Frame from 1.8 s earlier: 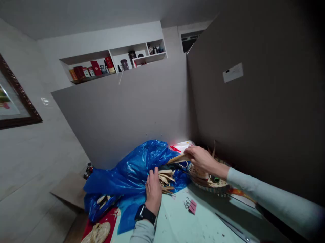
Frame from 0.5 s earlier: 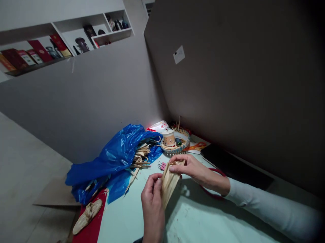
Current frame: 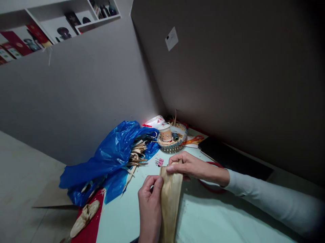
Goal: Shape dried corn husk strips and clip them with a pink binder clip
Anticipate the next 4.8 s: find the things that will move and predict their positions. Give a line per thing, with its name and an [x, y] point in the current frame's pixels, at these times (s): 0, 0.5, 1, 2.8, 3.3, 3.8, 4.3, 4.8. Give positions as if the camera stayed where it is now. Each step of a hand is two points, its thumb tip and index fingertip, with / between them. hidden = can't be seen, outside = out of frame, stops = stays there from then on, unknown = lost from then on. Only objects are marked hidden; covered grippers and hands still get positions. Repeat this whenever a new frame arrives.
dried corn husk: [171, 201] [184, 207] [183, 206] [156, 225] [161, 228] [162, 224] [171, 228] [175, 232]
red-handled scissors: [211, 178] [211, 178] [211, 178] [195, 189] [183, 203] [185, 192] [191, 196] [194, 200]
left hand: [163, 177]/[165, 184] [170, 177]/[168, 174] [171, 176]/[167, 172] [153, 188]/[157, 191] [162, 195]/[166, 199] [165, 194]/[169, 199] [177, 199]/[181, 200] [184, 206]/[189, 210]
right hand: [166, 169]/[174, 176] [167, 163]/[172, 167] [165, 168]/[168, 173] [201, 193]/[189, 172] [182, 210]/[183, 201] [184, 193]/[184, 196] [189, 200]/[197, 207] [191, 210]/[198, 207]

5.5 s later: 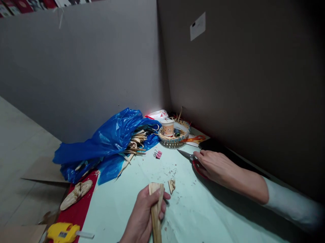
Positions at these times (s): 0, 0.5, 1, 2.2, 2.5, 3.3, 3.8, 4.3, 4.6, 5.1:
dried corn husk: [156, 215] [152, 214] [160, 217] [171, 187] [174, 182] [172, 184] [167, 183] [165, 188] stops
left hand: [165, 189]/[165, 192] [153, 185]/[156, 182] [164, 183]/[162, 179] [155, 169]/[153, 163] [167, 173]/[159, 174] [166, 170]/[165, 166] [163, 170]/[160, 162] [164, 171]/[161, 170] [164, 173]/[161, 172] [165, 173]/[161, 175]
right hand: [199, 163]/[200, 164] [180, 196]/[181, 201] [174, 196]/[177, 189] [161, 175]/[170, 178] [164, 169]/[168, 178] [163, 172]/[157, 172] [165, 170]/[165, 167] [165, 171]/[164, 166] [164, 177]/[164, 175] [167, 178]/[167, 178]

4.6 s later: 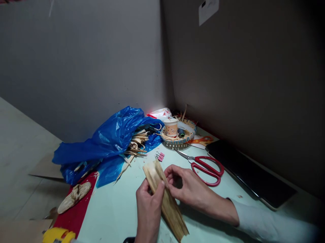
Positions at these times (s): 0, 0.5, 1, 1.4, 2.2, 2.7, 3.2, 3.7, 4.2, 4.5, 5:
dried corn husk: [166, 199] [166, 198] [167, 197] [169, 202] [168, 203] [160, 193] [159, 195] [166, 187] [170, 188] [169, 189] [172, 193]
narrow corn husk strip: hidden hidden hidden hidden hidden [177, 165] [201, 150] [220, 138] stops
left hand: [166, 179]/[163, 178] [167, 180]/[163, 181] [167, 177]/[163, 176] [167, 178]/[164, 170] [167, 178]/[164, 168] [158, 177]/[156, 176] [165, 177]/[157, 170] [162, 177]/[158, 176] [167, 180]/[164, 180] [167, 180]/[163, 182] [170, 183]/[166, 183]
right hand: [166, 185]/[165, 181] [170, 185]/[169, 186] [168, 186]/[169, 185] [164, 184]/[169, 183] [164, 186]/[169, 184] [181, 166]/[180, 165] unknown

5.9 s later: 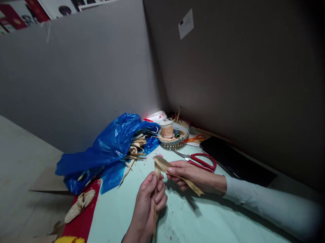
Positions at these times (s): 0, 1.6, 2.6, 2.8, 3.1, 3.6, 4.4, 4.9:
dried corn husk: [165, 172] [172, 202] [150, 192] [150, 195] [170, 199] [166, 203] [179, 198] [172, 205]
left hand: [159, 174]/[161, 179] [171, 180]/[167, 176] [141, 169]/[137, 176] [142, 169]/[139, 176] [162, 172]/[160, 176] [164, 175]/[165, 183] [168, 178]/[164, 176] [161, 177]/[166, 186]
right hand: [167, 170]/[170, 176] [167, 185]/[170, 189] [167, 203]/[174, 201] [168, 188]/[169, 189] [164, 187]/[164, 182] [165, 183]/[172, 184] [165, 180]/[170, 184] [165, 180]/[172, 183]

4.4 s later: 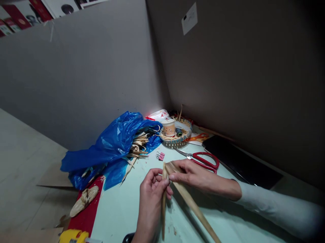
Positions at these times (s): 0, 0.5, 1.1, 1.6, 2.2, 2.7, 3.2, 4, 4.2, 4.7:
dried corn husk: [181, 195] [174, 203] [172, 204] [167, 203] [168, 194] [150, 192] [151, 199] [155, 209] [158, 209] [160, 198]
pink binder clip: [161, 156] [161, 156] [161, 156] [161, 156] [161, 156] [161, 156] [159, 155] [162, 167] [163, 170] [164, 169]
left hand: [170, 175]/[165, 174] [163, 174]/[168, 184] [163, 174]/[166, 179] [162, 174]/[166, 172] [169, 178]/[170, 173] [145, 168]/[145, 169] [148, 166]/[152, 174] [156, 171]/[162, 181] [159, 173]/[165, 182] [163, 174]/[166, 186]
right hand: [167, 177]/[172, 182] [166, 177]/[174, 180] [171, 179]/[172, 181] [169, 181]/[177, 195] [170, 185]/[182, 207] [172, 171]/[172, 174] [161, 158]/[161, 155] [162, 168]/[160, 161] [164, 169]/[162, 164] [165, 173]/[169, 167]

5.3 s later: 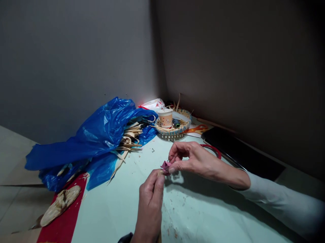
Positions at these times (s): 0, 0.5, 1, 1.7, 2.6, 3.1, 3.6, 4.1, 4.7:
dried corn husk: [161, 179] [162, 195] [163, 215] [172, 200] [168, 201] [156, 197] [161, 208] [164, 208] [171, 204]
pink binder clip: [165, 166] [166, 171] [161, 169] [150, 160] [151, 164] [153, 166] stops
left hand: [165, 173]/[169, 179] [169, 176]/[175, 177] [166, 171]/[170, 180] [160, 168]/[162, 162] [162, 168]/[160, 164] [163, 168]/[161, 171] [160, 164]/[155, 175] [162, 165]/[159, 173] [158, 166]/[161, 174]
right hand: [167, 169]/[172, 164] [167, 173]/[172, 167] [164, 167]/[161, 158] [160, 176]/[166, 179] [159, 173]/[164, 176] [166, 178]/[169, 184] [168, 178]/[166, 180] [176, 176]/[169, 177] [169, 174]/[179, 184]

